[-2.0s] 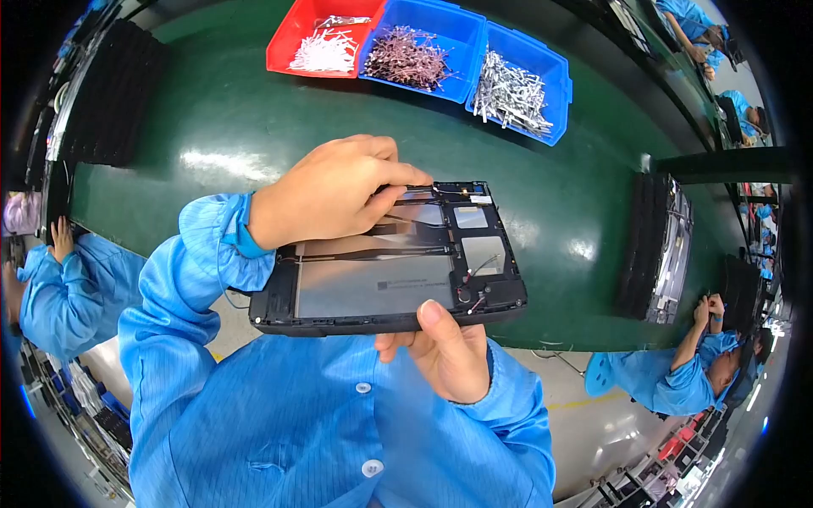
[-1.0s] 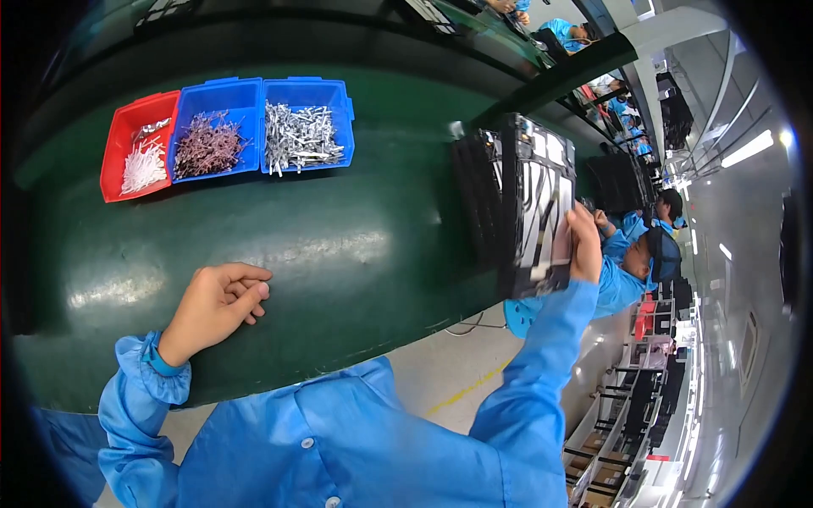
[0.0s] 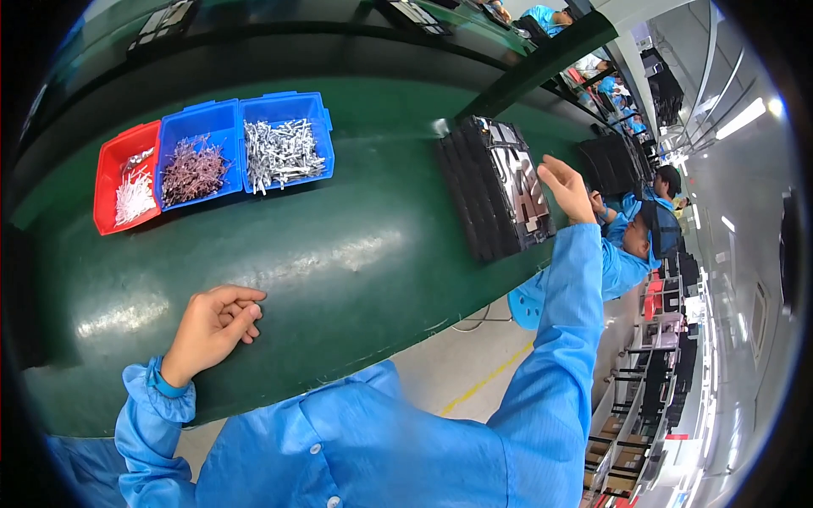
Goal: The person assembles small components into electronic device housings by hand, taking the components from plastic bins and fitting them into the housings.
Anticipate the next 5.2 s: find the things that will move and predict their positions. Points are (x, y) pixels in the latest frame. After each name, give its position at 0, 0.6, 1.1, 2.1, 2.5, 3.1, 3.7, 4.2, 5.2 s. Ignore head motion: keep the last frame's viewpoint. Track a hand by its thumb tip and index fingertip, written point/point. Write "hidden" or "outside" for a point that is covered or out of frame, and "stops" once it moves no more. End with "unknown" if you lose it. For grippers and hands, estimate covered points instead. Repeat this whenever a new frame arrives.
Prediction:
thin pink and black wire component: hidden hidden hidden hidden (186, 184) (235, 256) (242, 266) (244, 264) (237, 270)
left hand: (253, 310)/(261, 297) (255, 307)/(262, 299) (263, 294)/(265, 288) (190, 198)/(195, 184) (177, 195)/(172, 184) (215, 261)/(219, 252) (236, 277)/(236, 261) (238, 275)/(240, 255) (236, 278)/(234, 275)
right hand: (536, 173)/(541, 158) (500, 206)/(538, 160) (445, 202)/(445, 192) (368, 141)/(365, 156) (368, 143)/(364, 157) (247, 270)/(241, 247) (248, 272)/(246, 265) (247, 273)/(249, 265) (247, 277)/(248, 273)

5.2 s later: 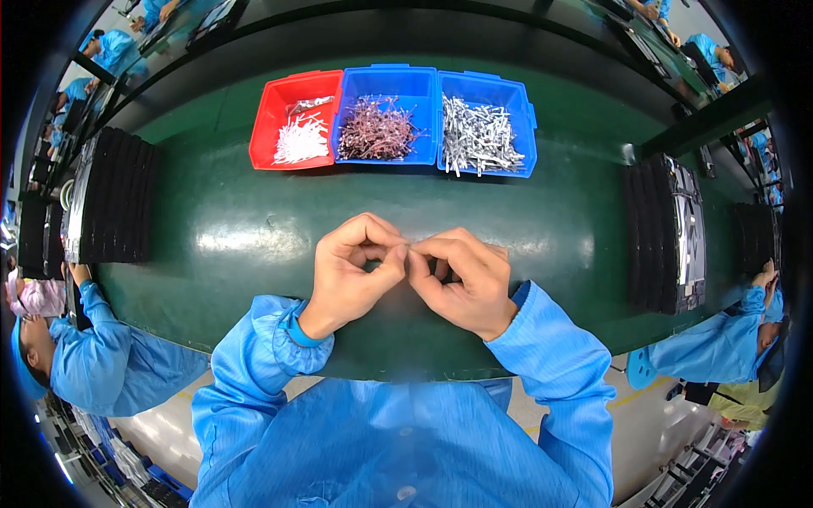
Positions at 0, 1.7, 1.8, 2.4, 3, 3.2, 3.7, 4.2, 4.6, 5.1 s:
thin pink and black wire component: (408, 244) (412, 223) (412, 223) (401, 220) (407, 221) (407, 221) (414, 226) (418, 230) (422, 228) (427, 232)
left hand: (403, 252)/(402, 247) (390, 221)/(393, 214) (391, 221)/(394, 214) (379, 219)/(381, 215) (386, 220)/(388, 216) (386, 219)/(387, 216) (395, 226)/(397, 220) (402, 230)/(402, 224) (403, 228)/(403, 221) (408, 234)/(409, 228)
right hand: (416, 254)/(421, 251) (517, 173)/(514, 179) (518, 173)/(513, 180) (481, 187)/(484, 191) (514, 202)/(500, 218) (520, 193)/(509, 192) (610, 156)/(586, 166) (604, 157)/(609, 148) (618, 169)/(621, 170) (602, 144)/(603, 127)

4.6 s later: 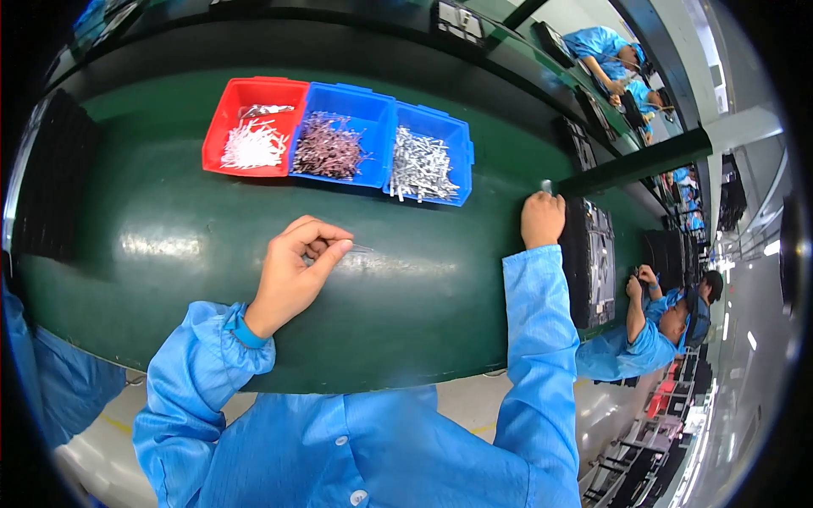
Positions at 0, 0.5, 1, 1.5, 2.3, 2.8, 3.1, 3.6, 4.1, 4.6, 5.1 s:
black tablet housing with silver interior: (579, 145) (579, 145) (561, 138) (562, 130) (527, 151) (455, 319) (446, 323) (413, 320) (376, 331) stops
thin pink and black wire component: (362, 246) (365, 249) (363, 253) (360, 243) (360, 245) (403, 299) (423, 317) (402, 307) (340, 308) (340, 310) (330, 291)
left hand: (345, 245)/(345, 238) (348, 251)/(349, 245) (348, 257)/(348, 250) (345, 249)/(346, 242) (343, 244)/(342, 240) (379, 293)/(383, 285) (406, 320)/(409, 312) (385, 318)/(386, 307) (319, 311)/(324, 301) (323, 311)/(327, 303) (319, 289)/(314, 281)
right hand: (535, 199)/(537, 201) (523, 178)/(526, 163) (561, 152)/(572, 171) (569, 156)/(577, 165) (509, 165)/(500, 174) (434, 393)/(411, 409) (432, 422)/(409, 421) (462, 313)/(465, 289) (398, 322)/(402, 284) (355, 318)/(352, 311) (350, 300)/(348, 292)

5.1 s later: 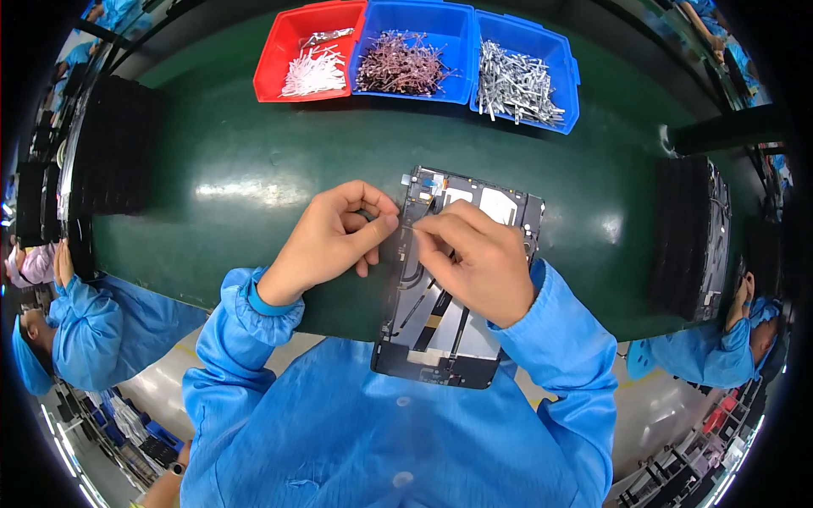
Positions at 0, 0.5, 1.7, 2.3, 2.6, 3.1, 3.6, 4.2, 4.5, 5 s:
small silver button strip: hidden hidden hidden hidden hidden hidden (511, 104) (452, 161) (419, 198) (451, 186)
left hand: (394, 223)/(390, 214) (394, 226)/(386, 224) (391, 226)/(385, 224) (391, 229)/(387, 224) (389, 232)/(385, 225) (408, 231)/(397, 222) (417, 227)/(400, 222) (411, 190)/(407, 188) (406, 192)/(409, 193) (308, 99)/(320, 103)

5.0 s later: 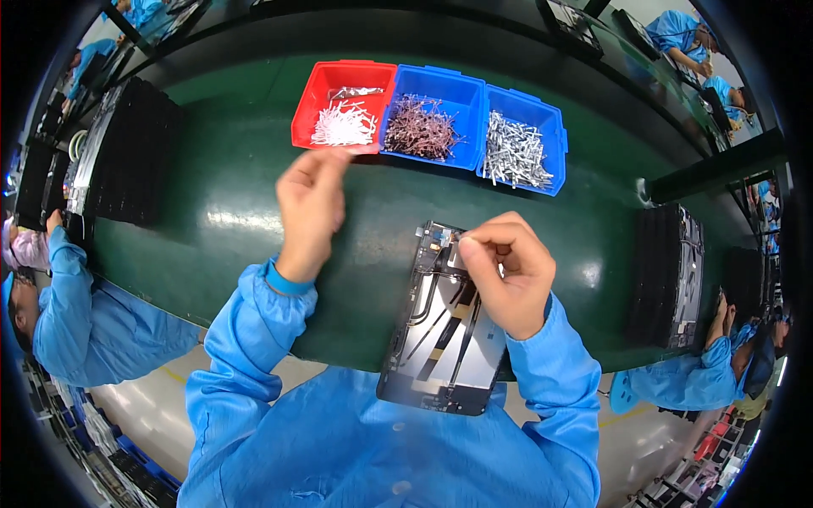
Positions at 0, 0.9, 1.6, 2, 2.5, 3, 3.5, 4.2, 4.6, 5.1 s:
black tablet housing with silver interior: (448, 319) (451, 317) (397, 212) (415, 230) (404, 215) (412, 220) (417, 222) (423, 228) stops
small silver button strip: (460, 240) (491, 328) (568, 329) (476, 341) (462, 328) (468, 333) (469, 329) (476, 334) (484, 320) (472, 331)
left hand: (339, 150)/(348, 155) (412, 320)/(398, 274) (405, 302)/(417, 278) (401, 278)/(397, 230) (414, 284)/(404, 250) (412, 276)/(408, 227) (416, 275)/(410, 226) (420, 282)/(414, 230) stops
right hand: (465, 247)/(468, 241) (489, 332)/(498, 330) (585, 321)/(584, 310) (487, 340)/(491, 337) (468, 325)/(476, 315) (478, 329)/(482, 325) (473, 330)/(484, 326) (485, 313)/(489, 298) (476, 346)/(495, 264) (473, 315)/(482, 262)

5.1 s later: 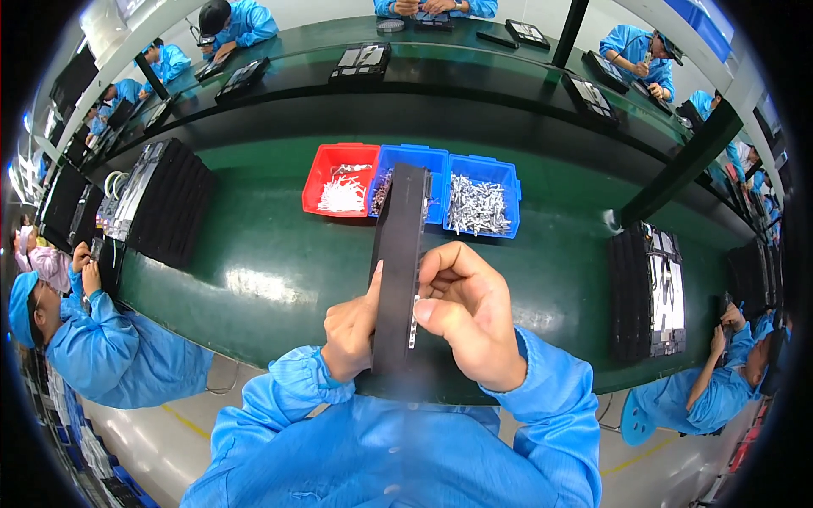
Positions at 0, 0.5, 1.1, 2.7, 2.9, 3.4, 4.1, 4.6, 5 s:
black tablet housing with silver interior: (400, 269) (406, 274) (397, 266) (424, 333) (428, 334) (430, 331) (379, 344) (418, 349) (566, 356)
left hand: (401, 309)/(387, 265) (398, 312)/(386, 264) (392, 310)/(381, 267) (392, 336)/(411, 311) (397, 343)/(417, 320) (404, 328)/(409, 299) (395, 295)/(410, 284) (390, 303)/(403, 285) (412, 330)/(427, 316)
right hand: (413, 308)/(418, 273) (418, 343)/(425, 271) (408, 339)/(411, 272) (476, 322)/(457, 303) (481, 325)/(461, 307) (480, 328)/(464, 308) (403, 379)/(384, 362) (443, 377)/(445, 354) (603, 353)/(618, 333)

